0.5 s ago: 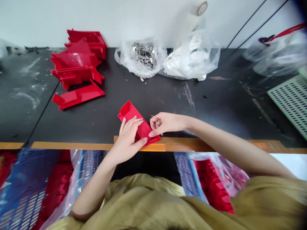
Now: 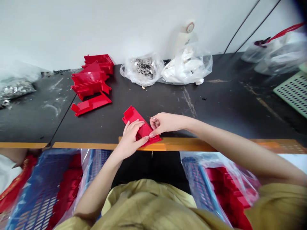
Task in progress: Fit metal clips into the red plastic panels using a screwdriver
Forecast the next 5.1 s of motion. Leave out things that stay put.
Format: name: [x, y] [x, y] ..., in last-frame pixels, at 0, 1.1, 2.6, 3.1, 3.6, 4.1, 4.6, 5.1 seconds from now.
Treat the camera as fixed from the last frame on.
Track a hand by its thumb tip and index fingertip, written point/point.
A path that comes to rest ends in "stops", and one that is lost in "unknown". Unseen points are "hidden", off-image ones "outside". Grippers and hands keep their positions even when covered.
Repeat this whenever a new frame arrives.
screwdriver with blue and red handle: [154, 122] [162, 125] [148, 123] [184, 119] [183, 126] [162, 126] [157, 125] [155, 126]
left hand: [148, 136]/[146, 124] [163, 139]/[146, 123] [159, 140]/[150, 127] [158, 145]/[158, 135] [161, 148]/[159, 134] [154, 144]/[157, 136] stops
right hand: [149, 138]/[156, 130] [164, 106]/[158, 117] [138, 106]/[149, 126] [198, 87]/[190, 116] [209, 96]/[190, 126] [159, 104]/[161, 130] [154, 105]/[161, 130] [151, 108]/[160, 133]

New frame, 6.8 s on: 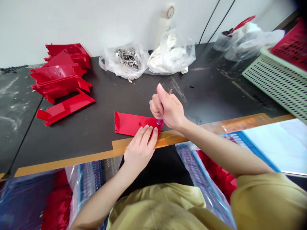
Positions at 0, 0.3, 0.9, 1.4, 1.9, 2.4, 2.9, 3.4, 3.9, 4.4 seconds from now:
screwdriver with blue and red handle: [163, 111] [160, 111] [162, 104] [155, 112] [142, 124] [158, 110] [156, 111] [149, 115] [142, 113] [181, 97]
right hand: [157, 81]/[165, 111] [150, 87]/[160, 115] [155, 74]/[168, 105] [145, 90]/[162, 119] [127, 110]/[151, 124] [150, 81]/[163, 111] [148, 86]/[160, 116] [134, 93]/[154, 116] [126, 98]/[141, 113] [185, 57]/[185, 92]

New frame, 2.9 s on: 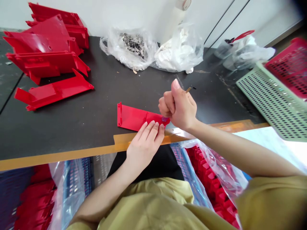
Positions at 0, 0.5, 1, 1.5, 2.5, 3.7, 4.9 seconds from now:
screwdriver with blue and red handle: [175, 107] [169, 109] [154, 106] [198, 93] [178, 110] [204, 90] [173, 112]
left hand: [157, 137]/[162, 126] [156, 135]/[162, 126] [155, 137]/[161, 126] [158, 140]/[162, 120] [160, 138]/[161, 123] [158, 139]/[161, 119] [159, 137]/[161, 123]
right hand: [173, 77]/[176, 112] [155, 82]/[169, 112] [137, 88]/[152, 107] [221, 49]/[206, 89] [191, 83]/[187, 117] [219, 52]/[208, 89] [181, 91]/[176, 119]

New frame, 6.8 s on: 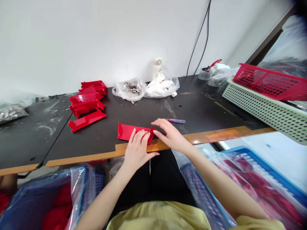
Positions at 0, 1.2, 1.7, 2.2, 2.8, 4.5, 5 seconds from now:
red plastic panel: [136, 134] [145, 173] [151, 185] [166, 211] [158, 186] outside outside
left hand: [157, 151]/[150, 134] [141, 186]/[135, 182] unknown
right hand: [155, 131]/[152, 126] [161, 197]/[151, 192] [153, 205]/[153, 191] [160, 213]/[153, 200] [153, 156]/[149, 157] unknown

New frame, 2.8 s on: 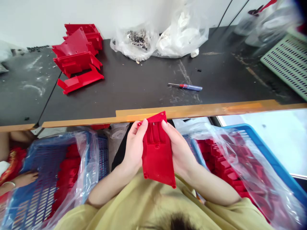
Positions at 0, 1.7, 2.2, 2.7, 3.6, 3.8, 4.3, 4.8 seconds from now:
red plastic panel: [157, 150] outside outside hidden hidden hidden hidden hidden
red plastic panel: [81, 80] [81, 80] [81, 80] [81, 80] [125, 75] [142, 79] [146, 83] [141, 79]
left hand: [147, 119]/[147, 126] [200, 159]/[193, 154] [203, 170]/[199, 166] [154, 85]/[153, 84] [117, 51]/[115, 65] [131, 58]/[128, 71] [131, 69]/[131, 79] [133, 74]/[136, 68]

